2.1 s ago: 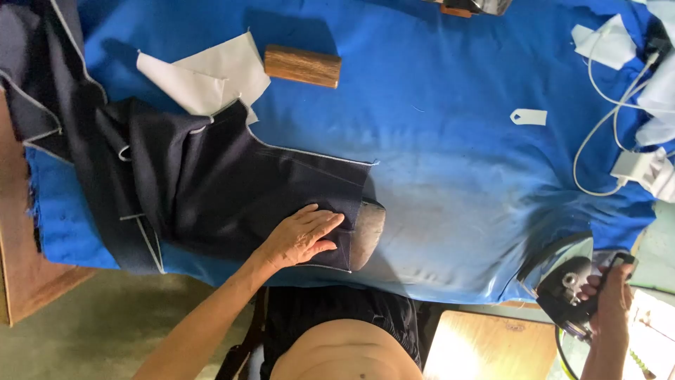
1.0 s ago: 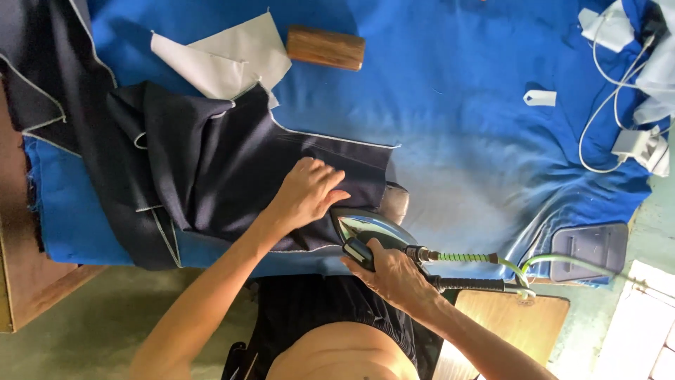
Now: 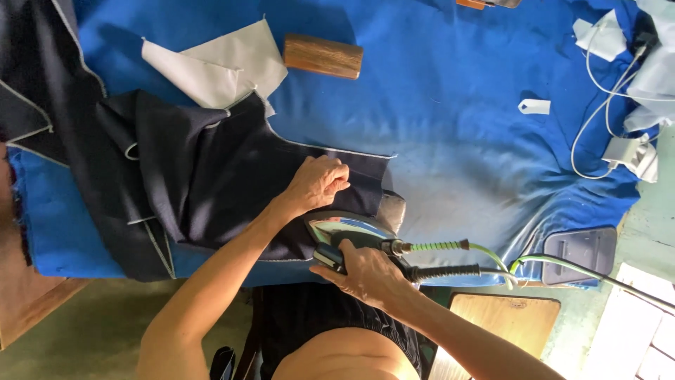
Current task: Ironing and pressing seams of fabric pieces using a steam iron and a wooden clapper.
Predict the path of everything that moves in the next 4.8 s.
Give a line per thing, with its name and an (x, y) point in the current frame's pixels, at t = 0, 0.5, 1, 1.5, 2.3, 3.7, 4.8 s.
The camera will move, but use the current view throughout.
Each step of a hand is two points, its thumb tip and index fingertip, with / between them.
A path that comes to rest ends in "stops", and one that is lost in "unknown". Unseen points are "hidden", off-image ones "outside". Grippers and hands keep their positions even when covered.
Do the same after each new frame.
steam iron: (350, 239) (327, 220) (325, 219) (326, 224) (327, 231) (339, 237) (331, 234)
wooden clapper block: (323, 56) (324, 58) (321, 73) (207, 243) (255, 306) (252, 286) (268, 271)
left hand: (350, 181)/(336, 185) (337, 96)/(349, 43) (342, 91)/(345, 47) (208, 244)/(180, 210) (251, 300)/(232, 277) (256, 283)/(236, 261) (282, 277)/(254, 251)
right hand: (317, 273)/(344, 262) (295, 251)/(332, 245) (289, 250)/(323, 243) (291, 256)/(324, 238) (288, 257)/(320, 237) (312, 268)/(345, 255) (297, 268)/(330, 249)

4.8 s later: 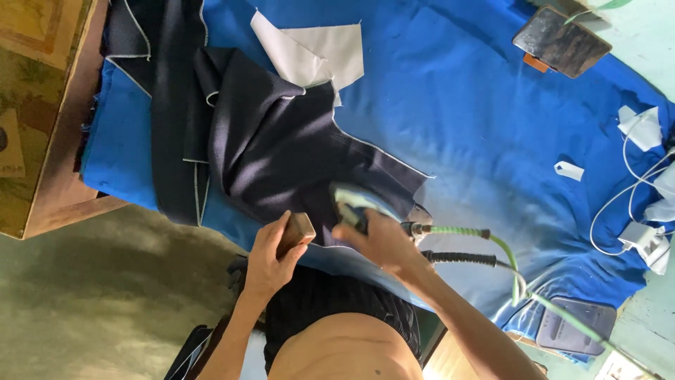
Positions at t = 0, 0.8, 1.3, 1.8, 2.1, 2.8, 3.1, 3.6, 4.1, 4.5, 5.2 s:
steam iron: (367, 215) (414, 224) (428, 225) (438, 229) (457, 241) (486, 286) (479, 291) (489, 297) (413, 251) (386, 212) (354, 233)
wooden clapper block: (294, 236) (349, 211) (352, 210) (366, 222) (371, 222) (384, 226) (385, 218) (396, 133) stops
dark navy fabric piece with white edging: (290, 158) (290, 158) (290, 158) (290, 158) (290, 158) (290, 158) (290, 158) (297, 160) (327, 160) (321, 160) (321, 160)
left hand: (306, 246)/(287, 214) (372, 230)/(384, 207) (373, 229)/(386, 206) (388, 240)/(403, 219) (394, 243)/(409, 220) (405, 244)/(422, 222) (406, 239)/(425, 217) (401, 194)/(393, 196) (410, 172)/(417, 160) (289, 205)/(296, 194) (284, 194)/(290, 185)
right hand: (330, 234)/(359, 231) (413, 195)/(420, 217) (435, 193)/(436, 218) (447, 196)/(445, 222) (474, 212)/(469, 238) (512, 263)/(499, 283) (505, 270)/(491, 289) (514, 280)/(499, 308) (416, 263)/(411, 248) (354, 213)/(377, 222) (321, 251)/(346, 246)

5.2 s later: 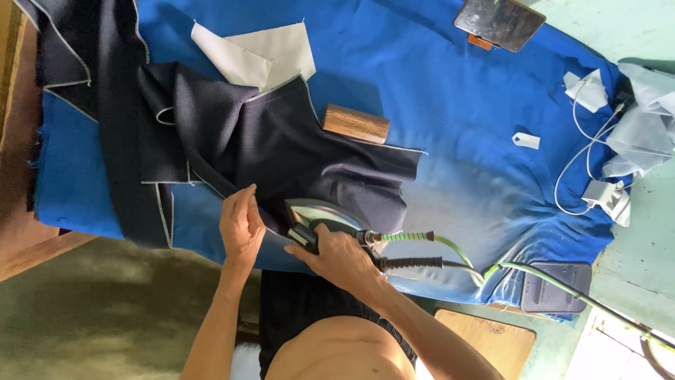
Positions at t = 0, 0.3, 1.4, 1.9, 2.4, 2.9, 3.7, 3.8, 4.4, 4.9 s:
steam iron: (325, 228) (352, 249) (355, 211) (333, 210) (338, 215) (347, 241) (410, 264) (391, 249) (393, 200) (378, 247)
left hand: (251, 201)/(255, 190) (278, 198)/(284, 184) (273, 222)/(274, 206) (263, 220)/(265, 207) (274, 209)/(277, 197) (279, 201)/(283, 188) (380, 180)/(383, 161) (353, 187)/(357, 166) (292, 211)/(289, 192) (336, 203)/(340, 189)
right hand: (292, 251)/(319, 242) (322, 275)/(345, 267) (330, 190)/(348, 205) (299, 191)/(323, 208) (301, 214)/(327, 224) (309, 254)/(334, 252) (407, 264)/(409, 268) (376, 245)/(386, 249) (389, 171)/(395, 204) (350, 254)/(366, 259)

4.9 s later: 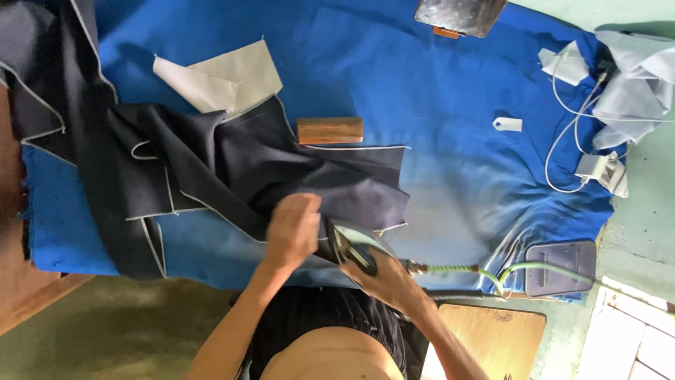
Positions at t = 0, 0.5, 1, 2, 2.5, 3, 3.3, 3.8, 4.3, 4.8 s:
steam iron: (361, 253) (449, 300) (402, 274) (286, 248) (304, 234) (322, 239) (346, 240) (431, 294) (299, 237) (306, 222)
dark navy fabric piece with white edging: (269, 174) (270, 188) (261, 195) (238, 181) (238, 181) (238, 181) (238, 181) (265, 196) (251, 172) (251, 172)
left hand: (315, 214)/(316, 200) (321, 304)/(331, 289) (339, 277)/(344, 255) (253, 208)/(249, 194) (270, 205)/(269, 192) (272, 189)/(272, 178) (293, 190)/(295, 177) (380, 204)/(384, 177) (254, 200)/(251, 183) (259, 183)/(257, 167)
right hand: (331, 265)/(352, 265) (446, 288)/(449, 312) (410, 263)/(417, 272) (288, 241)/(319, 250) (306, 181)/(332, 214) (303, 205)/(333, 234) (324, 198)/(353, 230) (415, 279)/(420, 290) (288, 233)/(318, 244) (295, 218)/(320, 236)

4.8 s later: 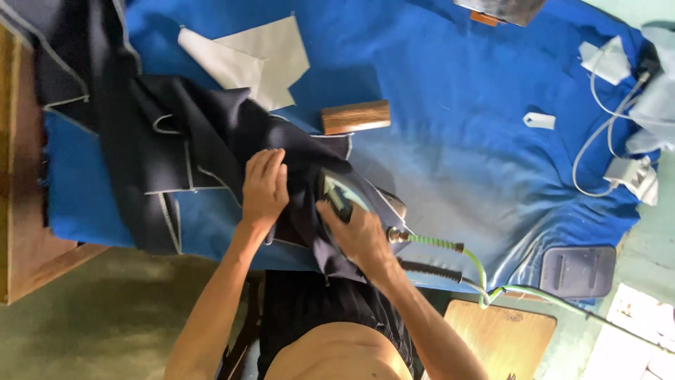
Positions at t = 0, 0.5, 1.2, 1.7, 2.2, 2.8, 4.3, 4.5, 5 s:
steam iron: (348, 207) (433, 275) (522, 273) (522, 273) (522, 273) (522, 273) (363, 221) (353, 205) (364, 207)
dark navy fabric piece with white edging: (283, 148) (302, 173) (304, 168) (188, 196) (242, 162) (285, 165) (279, 145) stops
left hand: (283, 165)/(281, 149) (394, 185)/(393, 177) (397, 221)/(392, 221) (160, 267)/(189, 243) (51, 207)/(32, 240) (258, 219)/(255, 217) (326, 212)/(314, 195) stops
right hand: (320, 203)/(342, 223) (409, 270)/(403, 274) (368, 275)/(384, 216) (289, 178)/(296, 81) (387, 149)/(338, 111) (358, 232)/(349, 216) (346, 219)/(380, 226) (343, 211)/(376, 216) (339, 200)/(365, 211)

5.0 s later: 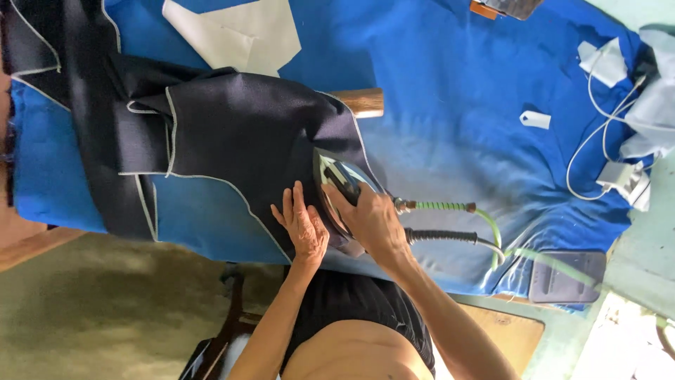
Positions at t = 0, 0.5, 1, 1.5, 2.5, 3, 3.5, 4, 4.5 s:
steam iron: (346, 192) (347, 183) (381, 153) (373, 134) (349, 198) (336, 185) (372, 245) (407, 267) (536, 295)
wooden clapper block: (359, 102) (359, 102) (352, 97) (381, 51) (185, 181) (264, 142) (323, 182) (337, 196) (341, 211)
left hand: (310, 207)/(298, 188) (250, 129)/(252, 109) (353, 128)/(369, 90) (374, 85)/(408, 56) (208, 200)/(181, 166) (273, 168)/(259, 121) (323, 208)/(349, 186) (333, 215)/(362, 207) (336, 233)/(362, 221)
right hand: (324, 190)/(351, 204) (311, 202)/(343, 221) (305, 180)/(325, 203) (302, 176)/(330, 205) (322, 222)/(351, 245) (288, 199)/(315, 222) (318, 283)/(352, 292) (366, 305)/(365, 291) (554, 271)/(540, 292)

